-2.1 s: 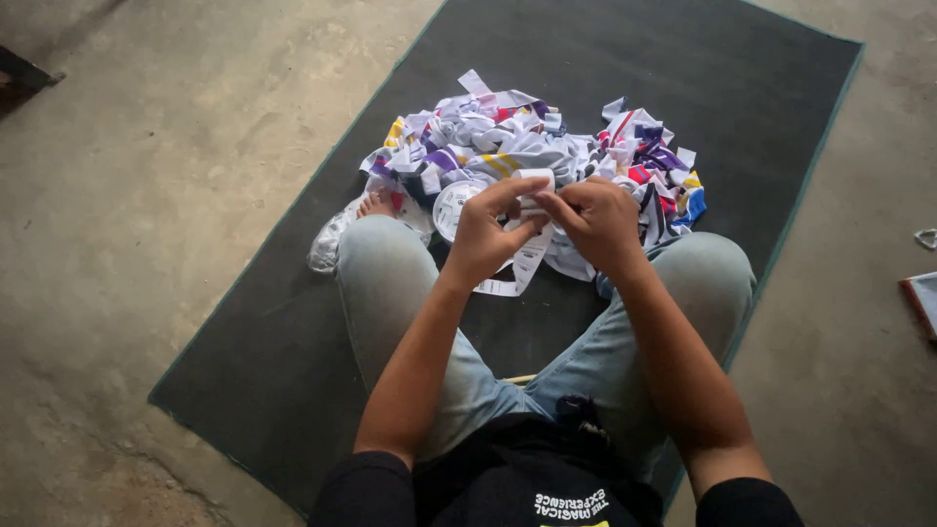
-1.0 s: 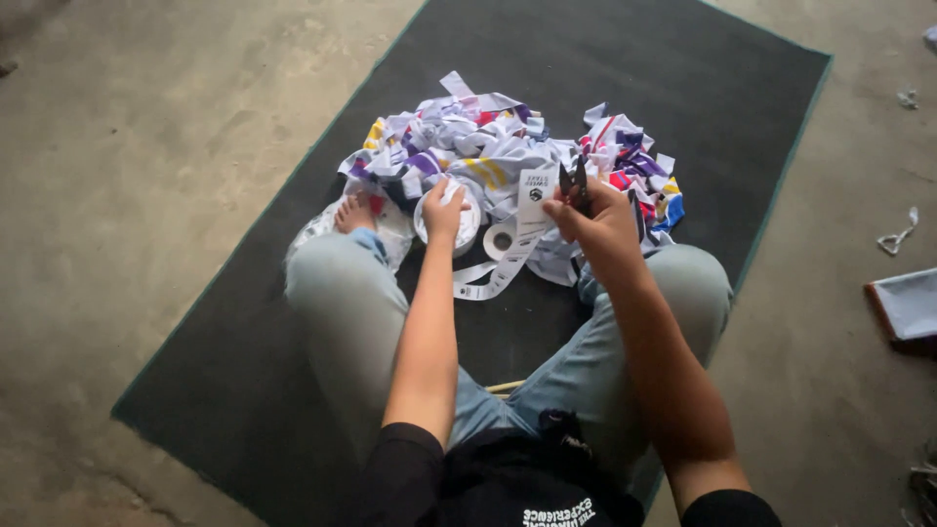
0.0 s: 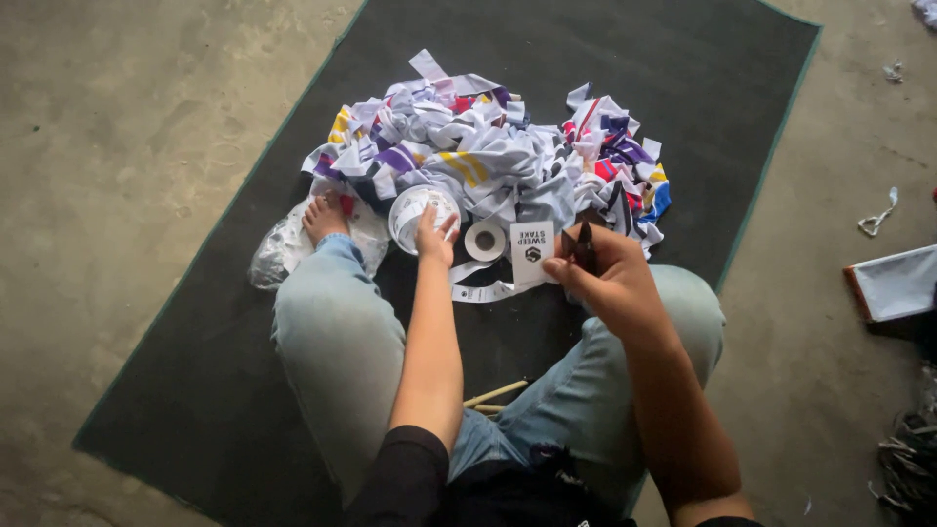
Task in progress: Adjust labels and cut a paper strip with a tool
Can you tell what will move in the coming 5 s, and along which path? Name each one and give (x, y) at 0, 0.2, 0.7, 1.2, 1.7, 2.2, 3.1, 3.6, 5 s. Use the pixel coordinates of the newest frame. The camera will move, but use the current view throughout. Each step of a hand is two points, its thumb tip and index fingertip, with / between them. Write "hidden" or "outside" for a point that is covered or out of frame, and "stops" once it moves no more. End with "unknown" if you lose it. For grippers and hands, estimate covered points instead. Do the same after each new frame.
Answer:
black and red thread snips: (580, 249) (583, 243) (600, 210) (590, 236) (605, 220) (562, 251) (548, 285) (537, 286) (537, 285)
long white printed label strip: (524, 271) (528, 277) (541, 278) (545, 297) (540, 316) (495, 308) (491, 308) (509, 310) (509, 311)
left hand: (430, 201)/(429, 204) (478, 224)/(475, 221) (548, 125)/(552, 115) (570, 291)/(548, 221) (556, 294)/(557, 248) (500, 285)/(494, 243) (502, 297)/(491, 244) (520, 310)/(520, 255) (523, 308)/(520, 252)
right hand: (547, 264)/(551, 260) (549, 260)/(555, 259) (565, 229)/(578, 231) (560, 255)/(573, 253) (583, 237)/(609, 208) (551, 259)/(544, 244) (552, 281)/(532, 284) (539, 293)/(522, 288) (535, 293)/(519, 279)

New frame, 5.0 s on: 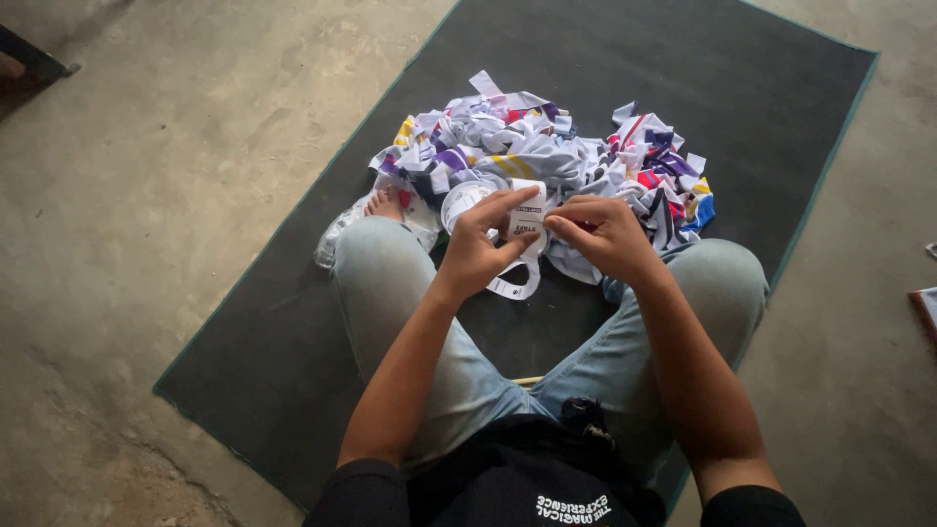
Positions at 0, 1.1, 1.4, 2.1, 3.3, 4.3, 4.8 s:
black and red thread snips: (550, 218) (553, 219) (553, 219) (548, 221) (547, 221) (550, 219) (571, 205)
right hand: (548, 221)/(536, 216) (552, 220)/(540, 215) (552, 222)/(541, 218) (551, 224)/(541, 218) (546, 225)/(537, 216) (549, 219)/(539, 218) (583, 191)/(562, 207)

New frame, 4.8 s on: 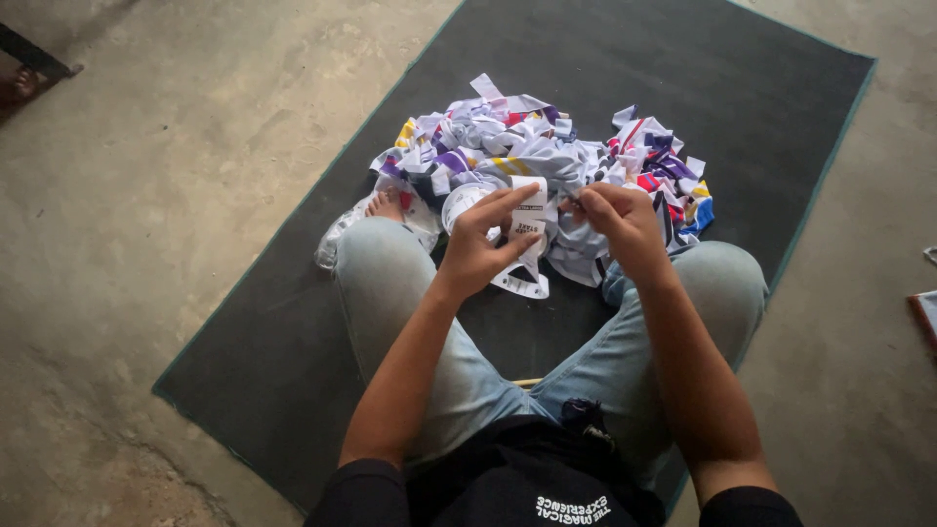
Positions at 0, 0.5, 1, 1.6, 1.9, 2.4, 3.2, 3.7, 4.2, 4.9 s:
black and red thread snips: (572, 206) (591, 186) (638, 171) (648, 193) (634, 181) (636, 172) (631, 146) (628, 164) (592, 209) (570, 216)
long white printed label strip: (529, 239) (539, 238) (559, 240) (575, 241) (561, 226) (561, 218) (576, 213) (576, 222) (534, 226) (543, 230)
small white cut label: hidden (542, 182) (515, 154) (479, 211) (479, 222) (482, 205) hidden hidden hidden hidden
left hand: (537, 237)/(535, 181) (559, 217)/(553, 170) (516, 153)/(516, 137) (479, 209)/(462, 203) (492, 222)/(464, 228) (486, 225)/(466, 212) (576, 227)/(549, 180) (575, 241)/(584, 226) (537, 221)/(528, 185) (550, 234)/(548, 191)
right hand: (584, 192)/(564, 208) (559, 214)/(560, 201) (596, 189)/(603, 180) (609, 215)/(613, 206) (593, 209)/(593, 199) (594, 205)/(596, 192) (593, 170)/(601, 160) (599, 189)/(607, 175) (584, 211)/(589, 205) (571, 207)/(580, 233)

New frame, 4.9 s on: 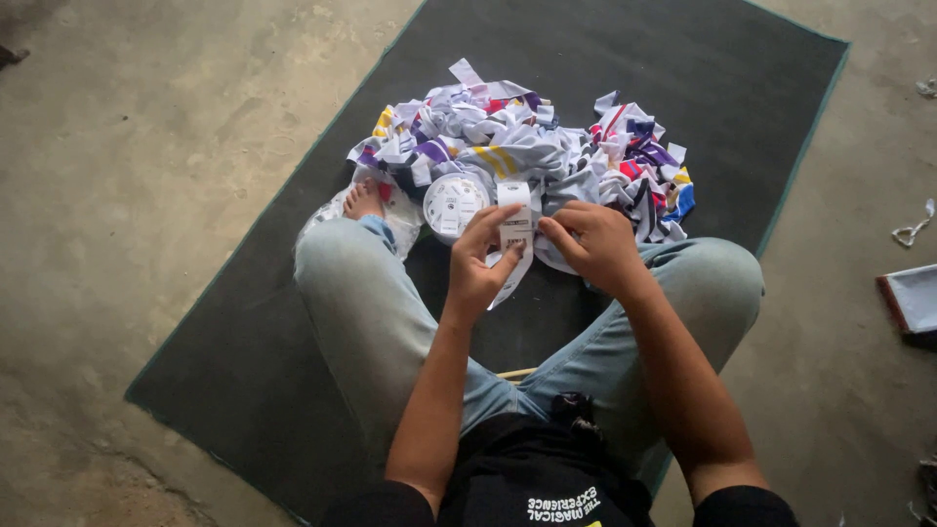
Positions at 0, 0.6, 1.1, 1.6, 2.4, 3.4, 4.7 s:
black and red thread snips: (542, 225) (539, 228) (539, 227) (539, 228) (536, 230) (573, 188) (569, 218)
long white printed label strip: (514, 242) (517, 238) (517, 239) (517, 238) (521, 238) (543, 242) (530, 258)
small white cut label: hidden hidden hidden hidden hidden (474, 192) (454, 202)
left hand: (521, 246)/(518, 203) (525, 249)/(520, 204) (526, 250)/(522, 206) (525, 252)/(522, 206) (531, 252)/(526, 206) (479, 191)/(476, 177) (480, 232)/(470, 208)
right hand: (542, 217)/(553, 243) (538, 217)/(550, 243) (538, 222)/(547, 241) (538, 225)/(549, 242) (534, 224)/(545, 244) (554, 213)/(566, 194) (547, 237)/(552, 212)

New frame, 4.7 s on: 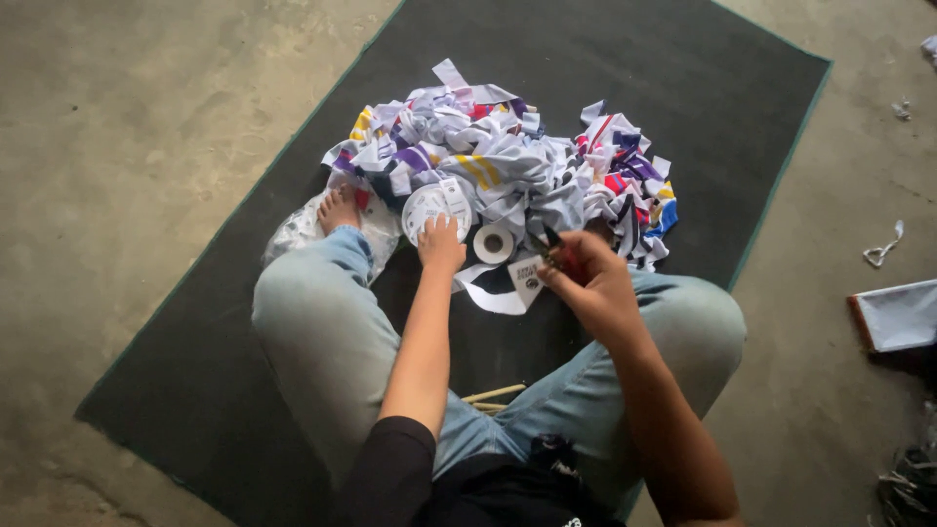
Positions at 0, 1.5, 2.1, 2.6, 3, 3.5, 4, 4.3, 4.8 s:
black and red thread snips: (556, 253) (565, 273) (562, 275) (562, 275) (590, 255) (634, 207) (669, 205) (681, 198) (606, 255)
long white printed label strip: (515, 293) (515, 291) (514, 284) (512, 290) (544, 292) (595, 270) (603, 283) (614, 275) (539, 297)
left hand: (464, 245)/(454, 219) (479, 257)/(456, 221) (474, 241)/(459, 214) (481, 258)/(469, 235) (499, 236)/(496, 230) (586, 288)/(589, 272) (601, 313)/(587, 242) (605, 329)/(621, 293) (553, 291)/(557, 249)
right hand: (534, 272)/(539, 246) (555, 294)/(550, 261) (549, 294)/(544, 263) (549, 295)/(545, 262) (571, 272)/(575, 265) (612, 224)/(619, 228) (639, 218)/(647, 226) (648, 215)/(649, 217) (613, 243)/(598, 273)

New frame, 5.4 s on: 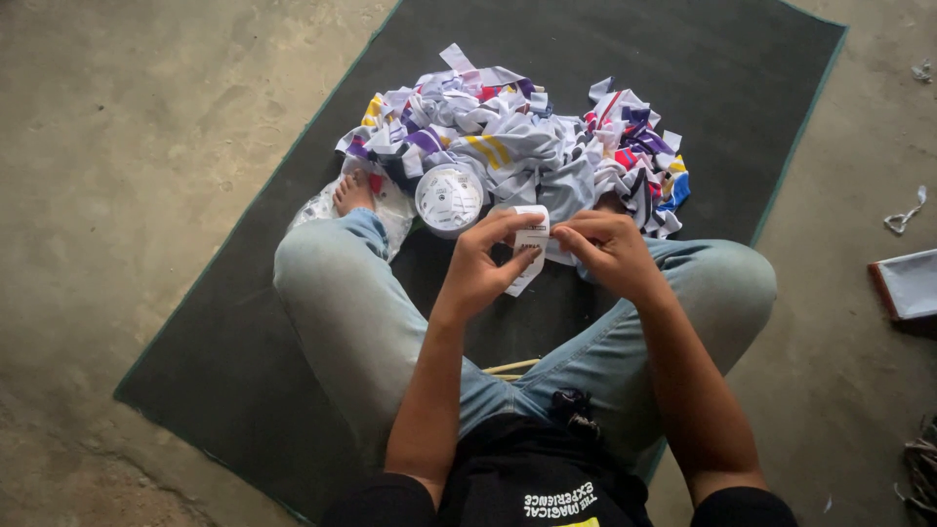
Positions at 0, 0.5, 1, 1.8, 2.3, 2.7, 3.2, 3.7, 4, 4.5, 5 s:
black and red thread snips: (556, 231) (555, 232) (555, 230) (554, 231) (554, 231) (553, 232) (551, 230) (548, 232) (554, 225) (563, 225) (592, 205)
left hand: (538, 254)/(542, 212) (541, 255)/(543, 211) (538, 254)/(543, 209) (536, 255)/(541, 208) (535, 255)/(539, 206) (536, 257)/(540, 209) (540, 257)/(546, 211) (547, 260)/(554, 214) (536, 247)/(534, 200) (538, 239)/(528, 192) (497, 223)/(498, 211)
right hand: (557, 231)/(541, 232) (553, 234)/(538, 225) (552, 236)/(541, 225) (551, 232)/(538, 223) (555, 232)/(544, 224) (555, 232)/(543, 224) (554, 234)/(544, 226) (550, 236)/(542, 233) (566, 211)/(555, 235) (532, 242)/(534, 239) (564, 222)/(568, 227)

